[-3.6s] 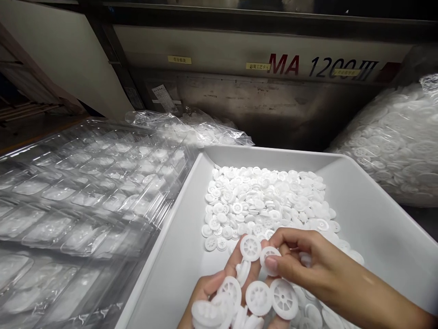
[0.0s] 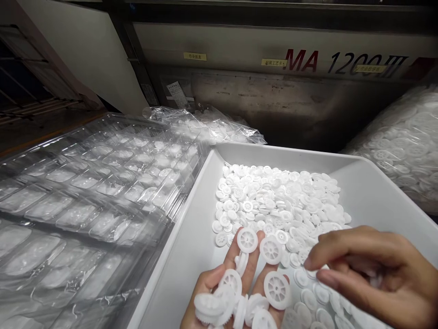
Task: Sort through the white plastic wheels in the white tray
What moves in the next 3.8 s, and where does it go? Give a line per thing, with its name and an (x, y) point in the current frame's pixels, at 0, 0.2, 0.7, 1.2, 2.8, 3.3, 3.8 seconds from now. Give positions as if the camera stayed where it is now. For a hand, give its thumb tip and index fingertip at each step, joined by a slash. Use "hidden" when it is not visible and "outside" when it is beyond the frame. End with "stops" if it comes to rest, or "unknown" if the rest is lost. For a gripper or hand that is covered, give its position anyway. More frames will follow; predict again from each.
handful of white plastic wheels: hidden hidden hidden (253, 309) hidden (252, 300) (250, 305)

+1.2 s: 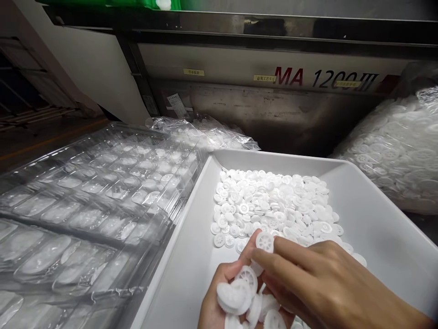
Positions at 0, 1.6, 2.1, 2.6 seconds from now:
right hand: (275, 277)/(264, 273) (286, 279)/(272, 265) (321, 227)/(309, 255) unknown

